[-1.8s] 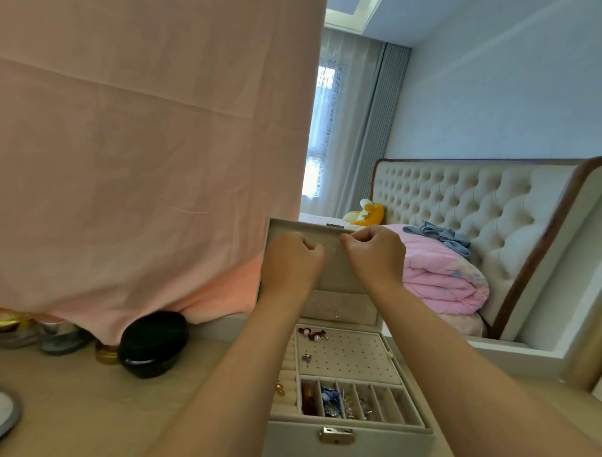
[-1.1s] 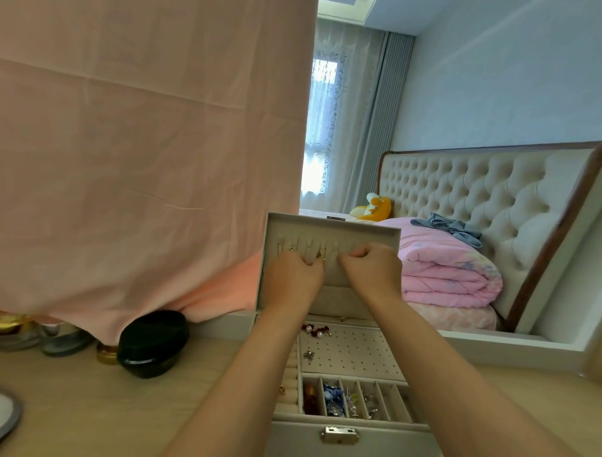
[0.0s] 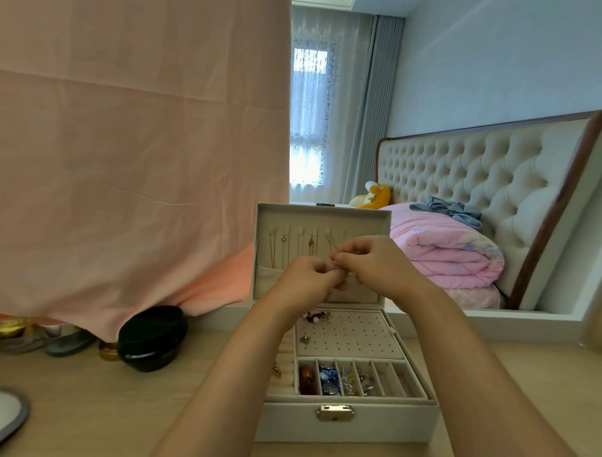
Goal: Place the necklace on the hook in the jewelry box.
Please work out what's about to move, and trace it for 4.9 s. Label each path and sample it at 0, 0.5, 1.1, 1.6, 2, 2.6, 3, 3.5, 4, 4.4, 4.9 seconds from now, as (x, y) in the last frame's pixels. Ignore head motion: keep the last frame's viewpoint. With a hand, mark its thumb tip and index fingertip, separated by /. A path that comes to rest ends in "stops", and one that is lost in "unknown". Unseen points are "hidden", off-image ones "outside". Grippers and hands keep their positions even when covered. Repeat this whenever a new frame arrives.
thin silver necklace: hidden hidden hidden hidden outside outside outside (531, 450) (483, 414) (396, 317) (351, 339)
left hand: (344, 268)/(348, 278) (333, 266)/(340, 265) (315, 284)/(313, 264) (315, 276)/(315, 265) (384, 287)/(384, 276) (542, 447)/(538, 437) (550, 447)/(541, 433) (556, 416)/(548, 398) (506, 333)/(494, 337) (396, 282)/(401, 291) (365, 306)/(365, 309)
right hand: (335, 254)/(329, 257) (328, 281)/(334, 294) (332, 252)/(324, 248) (325, 274)/(314, 274) (405, 301)/(395, 297) outside/(555, 456) outside (541, 414)/(543, 428) (504, 318)/(487, 328) (413, 272)/(405, 284) (380, 274)/(373, 280)

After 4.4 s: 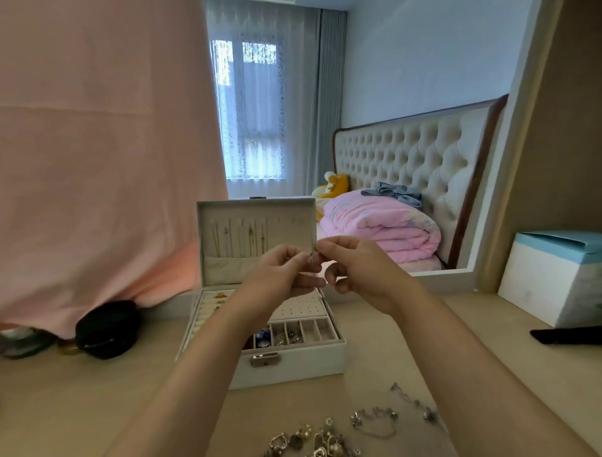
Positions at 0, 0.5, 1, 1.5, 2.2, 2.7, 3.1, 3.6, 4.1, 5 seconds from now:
thin silver necklace: (315, 283) (284, 307) (284, 311) (276, 310) (284, 310) (293, 303) (281, 310) (283, 309) (273, 219) (274, 242)
left hand: (305, 254)/(312, 261) (286, 276)/(288, 279) (251, 274)/(252, 282) (267, 274)/(275, 271) (259, 287)/(259, 295) (230, 236)/(228, 249) (275, 254)/(279, 268) (267, 240)/(261, 258) (261, 215)/(258, 231) (265, 240)/(275, 245)
right hand: (317, 245)/(312, 254) (299, 250)/(294, 255) (303, 275)/(304, 286) (269, 286)/(262, 291) (289, 267)/(285, 280) (309, 272)/(304, 293) (282, 271)/(264, 266) (299, 241)/(300, 257) (282, 207)/(285, 209) (277, 242)/(265, 248)

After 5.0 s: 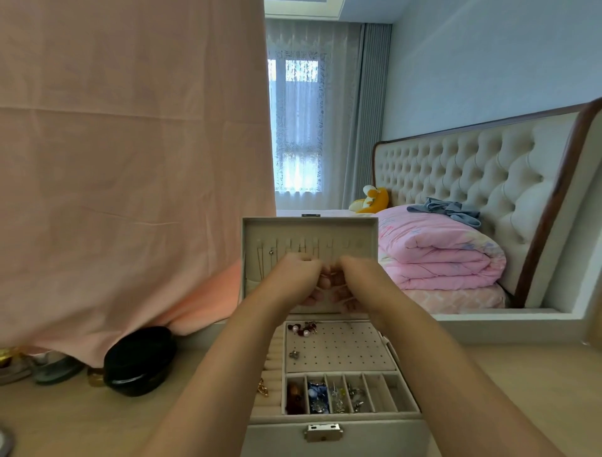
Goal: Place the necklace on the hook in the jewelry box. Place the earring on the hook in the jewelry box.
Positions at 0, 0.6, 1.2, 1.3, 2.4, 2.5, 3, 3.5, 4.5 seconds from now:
left hand: (321, 266)/(333, 273) (332, 278)/(333, 269) (337, 276)/(340, 283) (339, 276)/(342, 282) (321, 291)/(317, 281) (320, 290)/(318, 279) (339, 298)/(338, 278) outside outside
right hand: (335, 269)/(319, 276) (342, 259)/(333, 266) (336, 311)/(326, 305) (319, 312)/(320, 311) (332, 279)/(324, 277) (330, 281)/(321, 279) (348, 296)/(338, 288) outside outside/(369, 452)

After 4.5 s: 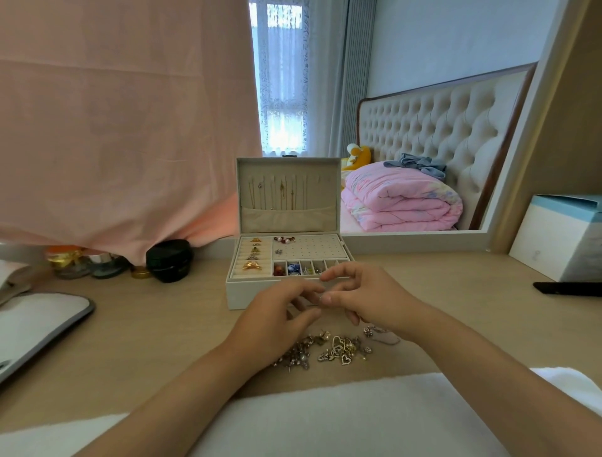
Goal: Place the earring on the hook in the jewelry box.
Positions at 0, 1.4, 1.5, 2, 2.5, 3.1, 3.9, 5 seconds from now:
small gold dangling earring: hidden (320, 242) (311, 233) (298, 242) (295, 230) (333, 235) (322, 222) (295, 233)
gold flower-shaped earring: hidden (323, 288) (325, 315) (318, 336) stops
left hand: (318, 313)/(327, 291) (291, 235)/(295, 231) (291, 221)/(296, 217) (298, 219)/(300, 215) (302, 209)/(299, 209) (302, 237)/(302, 230) (301, 211)/(299, 210) (282, 238)/(290, 227)
right hand: (322, 299)/(321, 282) (320, 236)/(316, 237) (318, 228)/(313, 227) (300, 242)/(296, 236) (303, 217)/(299, 209) (333, 230)/(329, 231) (317, 215)/(312, 209) (303, 230)/(303, 231)

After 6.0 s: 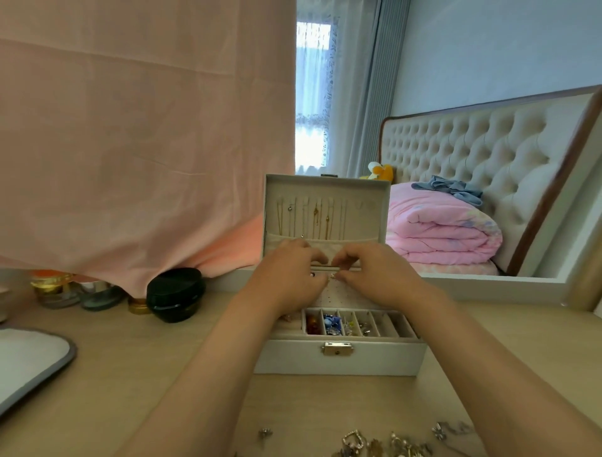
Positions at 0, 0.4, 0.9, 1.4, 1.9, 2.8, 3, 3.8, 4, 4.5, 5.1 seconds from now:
metal hoop earring: (354, 440) (354, 440) (354, 440) (345, 440) (342, 411) (376, 283) (386, 279) (397, 322) (392, 318) (391, 324) (391, 332)
left hand: (328, 270)/(330, 255) (343, 329)/(339, 329) outside/(348, 430) (336, 437)/(345, 431) (342, 425)/(348, 417) (375, 287)/(363, 282) (391, 279)/(389, 278) (396, 325)/(396, 311) (398, 330)/(396, 309) (398, 340)/(399, 310) (448, 403)/(448, 399)
right hand: (334, 272)/(330, 261) (342, 338)/(340, 338) (362, 444)/(339, 428) (354, 439)/(339, 430) (342, 416)/(347, 415) (388, 288)/(380, 289) (395, 285)/(389, 286) (405, 318)/(400, 327) (399, 319)/(387, 313) (397, 322)/(378, 296) (456, 406)/(447, 396)

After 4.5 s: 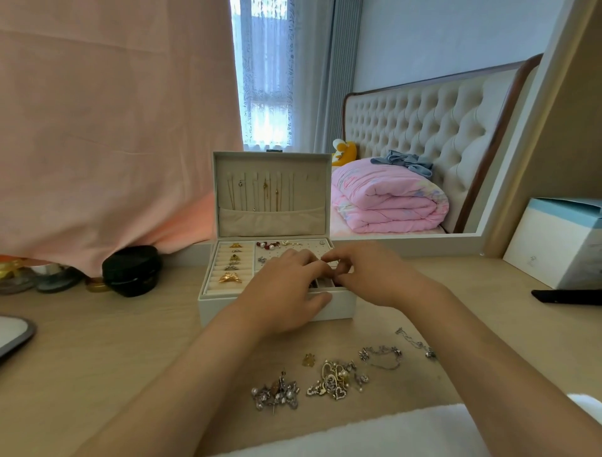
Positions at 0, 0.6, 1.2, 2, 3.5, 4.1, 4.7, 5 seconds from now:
silver chain with charms: (380, 356) (380, 356) (379, 357) (373, 342) (338, 341) (332, 323) (307, 286) (306, 271)
left hand: (332, 289)/(335, 265) (365, 330)/(367, 328) (367, 351)/(363, 345) (352, 304)/(348, 301) (328, 296)/(332, 306) (321, 277)/(324, 282) (257, 249)/(260, 252) (278, 246)/(280, 250)
right hand: (333, 275)/(319, 256) (373, 333)/(367, 326) (368, 352)/(368, 345) (361, 310)/(347, 302) (334, 309)/(337, 327) (340, 278)/(343, 313) (356, 253)/(346, 265) (305, 203)/(292, 219)

